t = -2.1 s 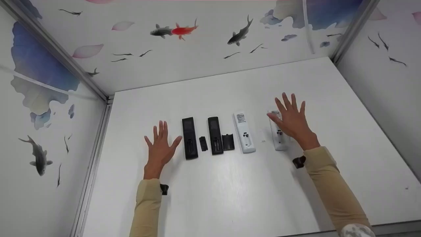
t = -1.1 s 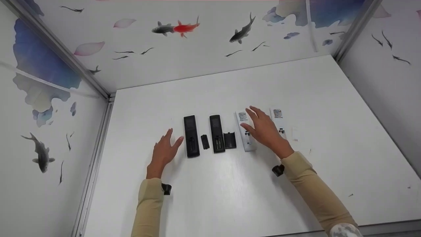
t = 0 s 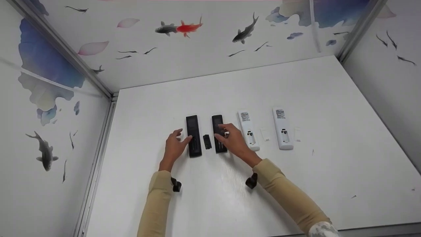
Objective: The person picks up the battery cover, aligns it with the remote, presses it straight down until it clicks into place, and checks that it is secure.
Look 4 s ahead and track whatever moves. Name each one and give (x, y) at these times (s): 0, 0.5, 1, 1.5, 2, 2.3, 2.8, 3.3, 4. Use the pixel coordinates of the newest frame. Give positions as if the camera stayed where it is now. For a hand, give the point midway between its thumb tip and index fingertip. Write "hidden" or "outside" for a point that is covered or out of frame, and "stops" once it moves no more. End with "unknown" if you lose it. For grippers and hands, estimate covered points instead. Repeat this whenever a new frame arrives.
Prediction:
right hand: (220, 132) (212, 134) (207, 136) (206, 148) (208, 149) (207, 148) (207, 149) (205, 146) (206, 144)

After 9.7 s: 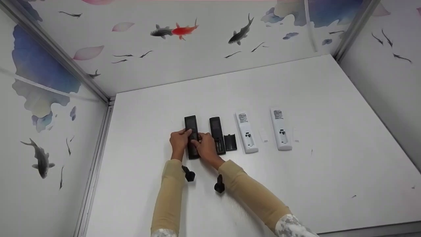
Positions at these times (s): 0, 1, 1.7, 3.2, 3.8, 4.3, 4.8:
wide black battery cover: (230, 142) (230, 142) hidden (229, 137) (231, 135) (232, 134) (230, 139)
left hand: (192, 130) (191, 131) (194, 129) (217, 128) stops
right hand: (197, 138) (203, 138) (221, 131) (232, 137) stops

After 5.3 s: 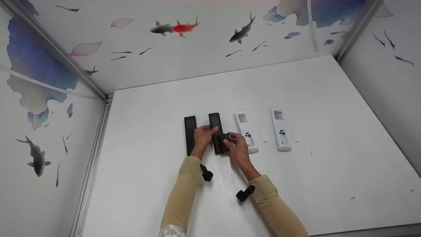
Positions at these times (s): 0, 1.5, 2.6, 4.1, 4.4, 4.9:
right hand: (230, 137) (226, 142) (224, 140) (221, 145) stops

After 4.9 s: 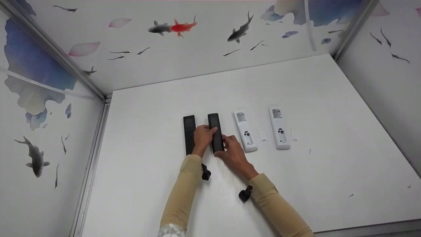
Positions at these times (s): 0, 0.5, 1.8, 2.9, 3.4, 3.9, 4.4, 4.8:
left hand: (216, 128) (216, 129) (223, 126) (242, 123) (246, 124) (248, 124) (246, 123) (244, 123)
right hand: (220, 144) (220, 145) (248, 139) (264, 137) (263, 137) (263, 139) (265, 141) (265, 143)

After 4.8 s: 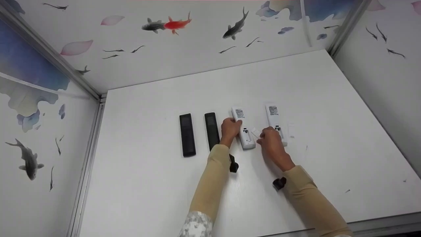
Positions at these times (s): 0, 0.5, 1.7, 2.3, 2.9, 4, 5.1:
white battery cover: (256, 134) (259, 133) (259, 130) (253, 132) (248, 131) (246, 132) (245, 133)
right hand: (262, 140) (261, 138) (261, 132) (256, 125) (250, 124) (247, 126) (250, 122)

